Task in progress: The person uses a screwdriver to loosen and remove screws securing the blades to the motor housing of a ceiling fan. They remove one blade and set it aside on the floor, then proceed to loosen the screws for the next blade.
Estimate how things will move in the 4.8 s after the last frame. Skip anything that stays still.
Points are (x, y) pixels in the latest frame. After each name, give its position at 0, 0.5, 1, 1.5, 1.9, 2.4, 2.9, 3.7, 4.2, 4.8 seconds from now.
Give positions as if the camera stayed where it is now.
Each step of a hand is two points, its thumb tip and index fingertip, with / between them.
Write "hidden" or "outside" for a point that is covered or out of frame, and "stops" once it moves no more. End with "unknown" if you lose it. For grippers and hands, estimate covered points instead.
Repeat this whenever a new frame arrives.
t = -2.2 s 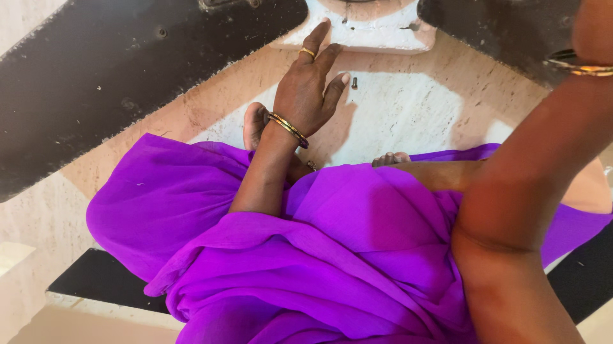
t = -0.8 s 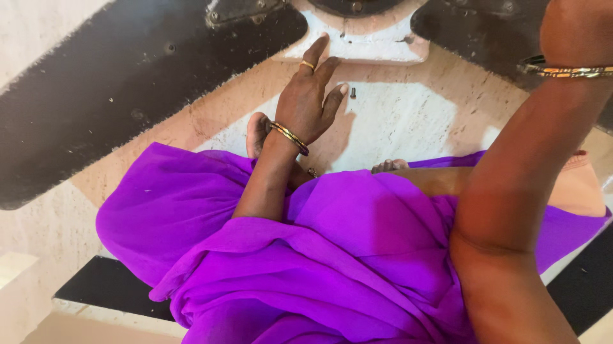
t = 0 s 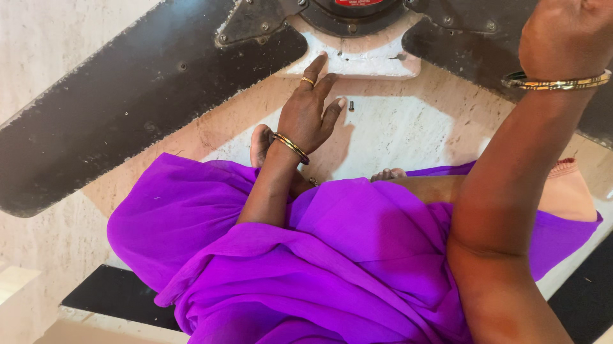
left hand: (340, 103)/(333, 78) (340, 104)/(333, 79) (341, 104)/(333, 78) (341, 103)/(334, 79) (338, 102)/(335, 75) (328, 106)/(325, 83) (329, 118)/(327, 92) (330, 108)/(327, 84) stops
right hand: outside/(551, 26) outside/(543, 28) (551, 3)/(549, 24) outside/(560, 17) outside outside outside outside outside outside

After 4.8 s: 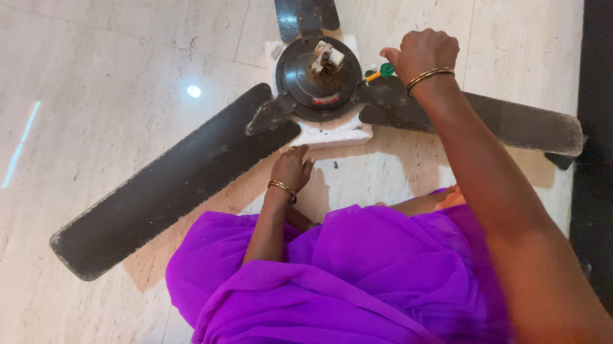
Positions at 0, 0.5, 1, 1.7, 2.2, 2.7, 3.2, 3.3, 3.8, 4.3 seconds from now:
green and yellow screwdriver: (387, 70) (392, 65) (391, 68) (382, 64) (391, 62) (398, 64) (388, 62) (390, 60) (391, 62) (397, 62)
left hand: (311, 161)/(306, 148) (311, 161)/(306, 148) (311, 160)/(306, 148) (311, 158)/(306, 143) (310, 159)/(303, 134) stops
right hand: (382, 53)/(412, 58) (389, 46)/(420, 51) (386, 49)/(417, 56) (386, 56)/(390, 47) (394, 42)/(409, 37) (407, 47)/(424, 47) (397, 56)/(395, 53) (398, 49)/(401, 39) (402, 55)/(401, 56) (405, 46)/(413, 45)

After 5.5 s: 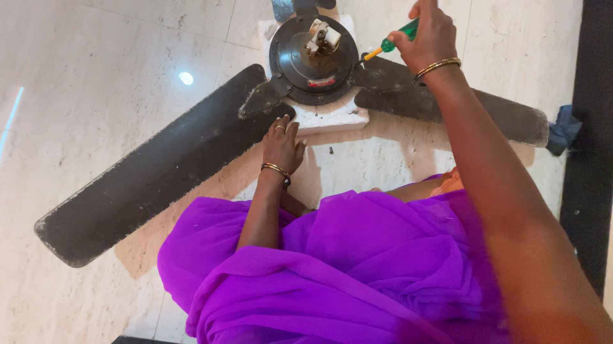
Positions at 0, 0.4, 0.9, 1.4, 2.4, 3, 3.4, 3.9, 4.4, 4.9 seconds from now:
right hand: (393, 35)/(415, 15) (392, 30)/(404, 23) (410, 14)/(427, 18) (399, 35)/(401, 31) (405, 21)/(419, 19) (410, 26)/(420, 28) (403, 28)/(417, 31) (401, 30)/(416, 32) (401, 28)/(410, 29) (397, 39)/(396, 38)

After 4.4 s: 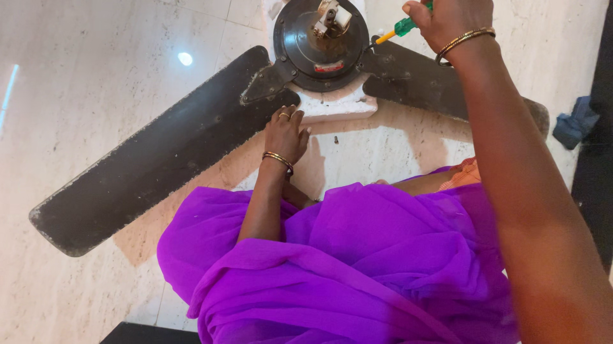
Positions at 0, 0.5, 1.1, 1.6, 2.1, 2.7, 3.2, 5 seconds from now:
green and yellow screwdriver: (403, 27) (396, 28) (404, 22) (391, 24) (402, 22) (399, 23) (398, 23) (403, 23)
right hand: (414, 8)/(425, 10) (410, 20)/(409, 20) outside (396, 10)/(399, 9) (423, 3)/(425, 8) unknown

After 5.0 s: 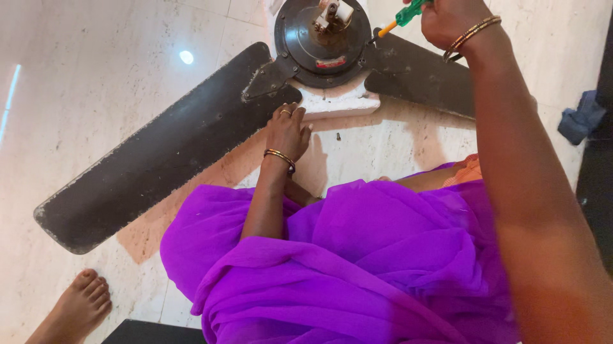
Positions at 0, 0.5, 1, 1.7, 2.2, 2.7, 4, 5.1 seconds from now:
green and yellow screwdriver: (403, 17) (396, 14) (398, 13) (403, 11) (405, 2) (421, 17) (290, 103) (291, 104)
left hand: (309, 128)/(302, 109) (308, 127)/(302, 109) (309, 127)/(302, 109) (306, 127)/(300, 109) (307, 126)/(299, 109) (306, 127)/(299, 105) (290, 120)/(293, 111) (291, 120)/(294, 110)

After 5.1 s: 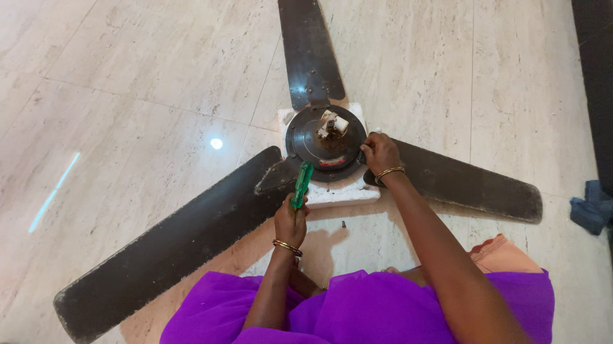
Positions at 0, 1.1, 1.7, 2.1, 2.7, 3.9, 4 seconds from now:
small metal screw: (365, 143) (363, 144) (364, 144) (365, 144) (363, 146) (345, 223) (344, 225)
right hand: (364, 147)/(368, 142) (363, 147)/(366, 141) (363, 149)/(367, 142) (364, 149)/(368, 143) (366, 148)/(368, 144) (348, 226)/(350, 222) (348, 227)/(350, 224)

